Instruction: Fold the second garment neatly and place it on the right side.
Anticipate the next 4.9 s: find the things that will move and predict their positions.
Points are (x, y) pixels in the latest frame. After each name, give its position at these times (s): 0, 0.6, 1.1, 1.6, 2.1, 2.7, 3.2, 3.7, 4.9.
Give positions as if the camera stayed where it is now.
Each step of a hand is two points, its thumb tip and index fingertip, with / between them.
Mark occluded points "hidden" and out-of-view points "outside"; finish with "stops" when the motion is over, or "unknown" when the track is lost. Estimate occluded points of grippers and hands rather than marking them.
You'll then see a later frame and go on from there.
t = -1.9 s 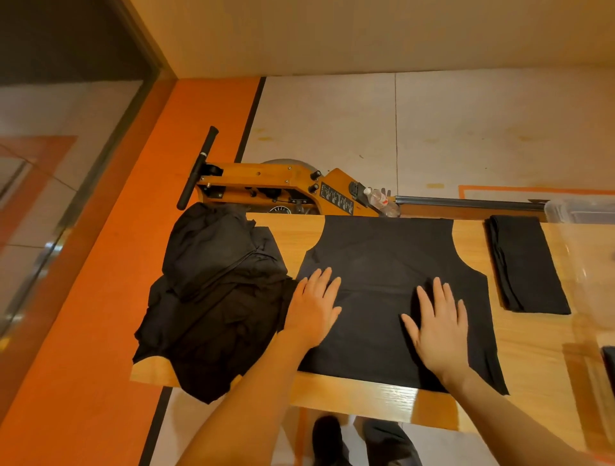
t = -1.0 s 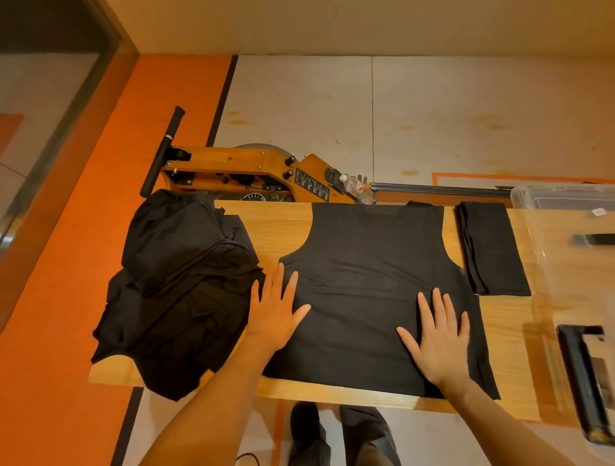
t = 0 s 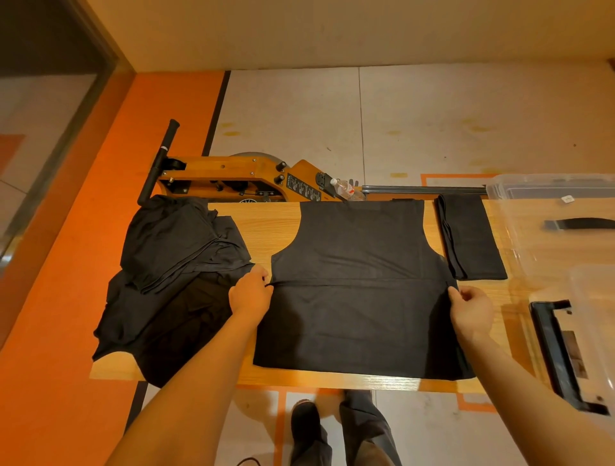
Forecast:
black sleeveless shirt: (360, 291) (362, 289) (362, 288) (362, 276) (361, 245) (358, 256) (356, 297) (357, 313) (356, 318)
left hand: (269, 283)/(265, 277) (268, 276)/(270, 277) (269, 276)/(271, 278) (271, 236)/(265, 236) (275, 176)/(268, 174) (325, 286)/(309, 252) (325, 347)/(308, 300) (321, 349)/(303, 308) (268, 254)/(264, 251)
right hand: (454, 288)/(451, 294) (459, 288)/(461, 284) (465, 287)/(464, 283) (462, 241)/(464, 237) (449, 180)/(455, 177) (375, 285)/(401, 259) (375, 339)/(402, 302) (381, 334)/(406, 305) (427, 250)/(440, 245)

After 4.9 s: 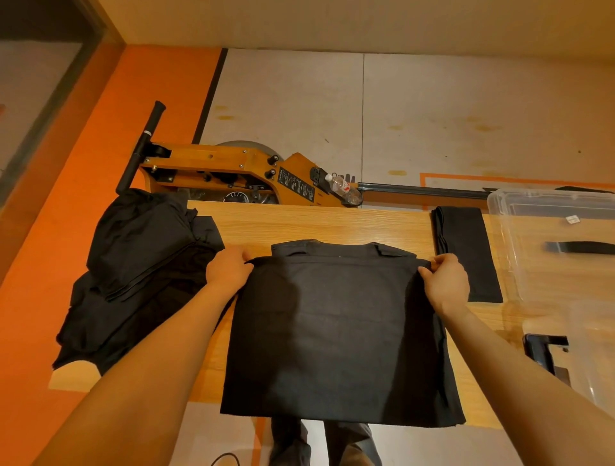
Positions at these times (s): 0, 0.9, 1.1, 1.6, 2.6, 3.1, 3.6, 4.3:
black sleeveless shirt: (339, 334) (342, 323) (343, 322) (338, 315) (340, 313) (341, 314) (339, 315) (337, 318)
left hand: (250, 261)/(246, 257) (252, 240)/(249, 247) (252, 237)/(248, 245) (246, 240)/(236, 233) (297, 346)/(285, 309) (261, 382)/(251, 347) (234, 379)/(223, 370) (235, 382)/(229, 386)
right hand: (420, 267)/(434, 261) (434, 248)/(449, 234) (433, 244)/(449, 232) (418, 236)/(435, 222) (361, 344)/(376, 314) (385, 378)/(400, 347) (448, 381)/(457, 378) (453, 386)/(455, 384)

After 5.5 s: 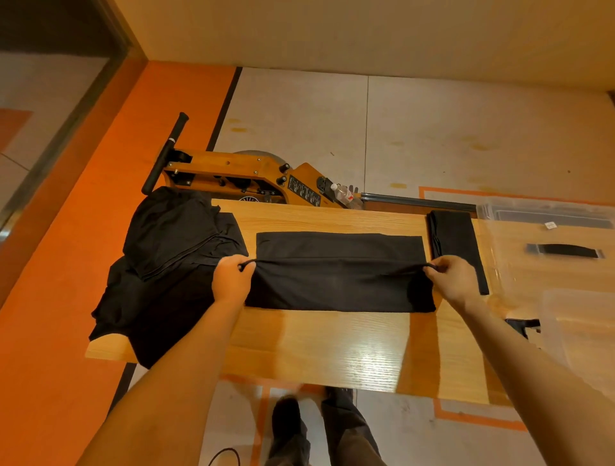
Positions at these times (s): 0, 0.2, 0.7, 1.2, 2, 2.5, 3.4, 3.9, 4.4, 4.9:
black sleeveless shirt: (339, 274) (340, 264) (343, 259) (347, 257) (347, 260) (347, 260) (351, 264) (350, 259) (352, 261) (353, 249)
left hand: (250, 263)/(251, 263) (253, 240)/(253, 244) (333, 263)/(330, 264) (349, 272)/(347, 269) (341, 277)/(353, 274) (332, 261)/(341, 267) (339, 231)/(332, 231) (331, 227)/(330, 224) (315, 228)/(328, 229) (314, 217)/(315, 215)
right hand: (426, 267)/(426, 269) (425, 240)/(427, 244) (364, 262)/(370, 263) (358, 272)/(357, 270) (357, 276)/(356, 273) (358, 276)/(358, 274) (364, 284)/(361, 280) (383, 282)/(383, 278) (390, 284)/(389, 279) (418, 251)/(416, 243)

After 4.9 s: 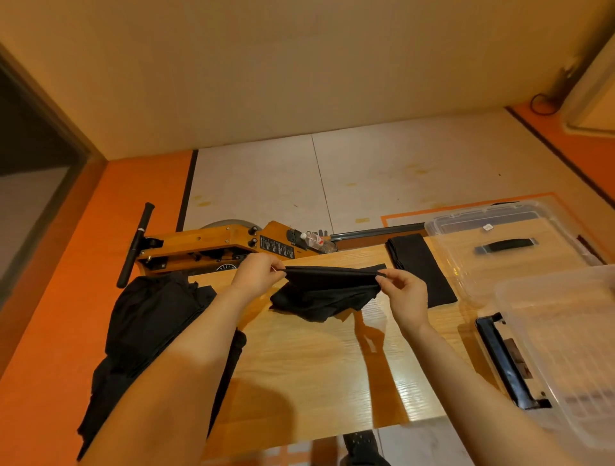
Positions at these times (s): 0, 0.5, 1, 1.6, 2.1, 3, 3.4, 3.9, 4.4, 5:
black sleeveless shirt: (327, 290) (323, 266) (315, 260) (308, 221) (319, 310) (324, 342) stops
left hand: (284, 271)/(285, 269) (266, 232)/(259, 224) (256, 224)/(257, 220) (251, 216)/(251, 209) (281, 363)/(282, 362) (293, 365)/(284, 336) (313, 361)/(297, 329) (309, 338)/(295, 316) (313, 330)/(298, 302) (300, 382)/(288, 351)
right hand: (380, 278)/(376, 272) (385, 229)/(384, 220) (371, 216)/(368, 207) (362, 204)/(360, 194) (371, 353)/(369, 351) (376, 364)/(375, 350) (335, 360)/(349, 333) (340, 327)/(346, 309) (342, 318)/(360, 295) (342, 380)/(352, 348)

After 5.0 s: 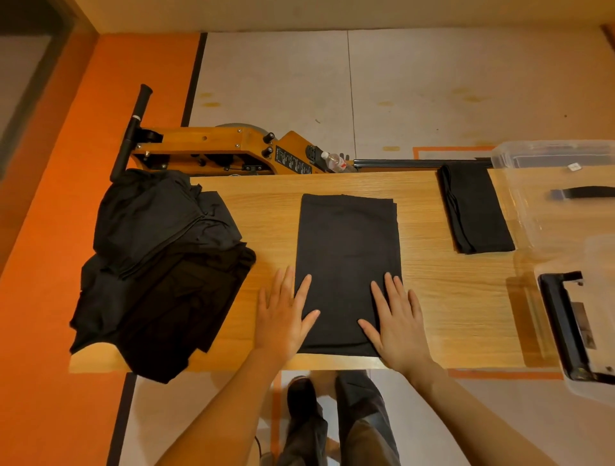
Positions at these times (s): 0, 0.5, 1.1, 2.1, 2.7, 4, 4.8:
black sleeveless shirt: (348, 273) (348, 273) (350, 277) (352, 279) (354, 262) (351, 252) (351, 252)
left hand: (314, 311)/(303, 276) (306, 343)/(296, 316) (299, 348)/(300, 345) (302, 342)/(310, 336) (308, 294)/(310, 292) (305, 252)/(300, 263) (322, 288)/(317, 270)
right hand: (362, 316)/(376, 283) (400, 346)/(407, 332) (401, 346)/(404, 350) (407, 356)/(408, 348) (406, 303)/(405, 303) (396, 258)/(399, 254) (365, 282)/(370, 260)

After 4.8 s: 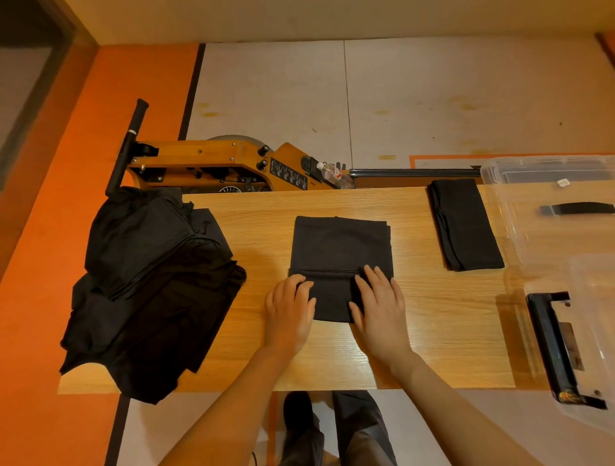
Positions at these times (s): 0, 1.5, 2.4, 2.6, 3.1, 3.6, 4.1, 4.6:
black sleeveless shirt: (341, 269) (349, 277) (351, 278) (353, 281) (352, 304) stops
left hand: (312, 306)/(307, 288) (308, 255)/(298, 237) (308, 233)/(306, 224) (306, 242)/(308, 235) (298, 310)/(308, 306) (301, 327)/(307, 325) (333, 300)/(331, 271) (339, 313)/(327, 278)
right hand: (354, 300)/(359, 278) (385, 272)/(396, 260) (392, 234)/(396, 230) (397, 243)/(401, 233) (405, 321)/(395, 313) (405, 338)/(402, 330) (376, 301)/(385, 279) (373, 309)/(386, 283)

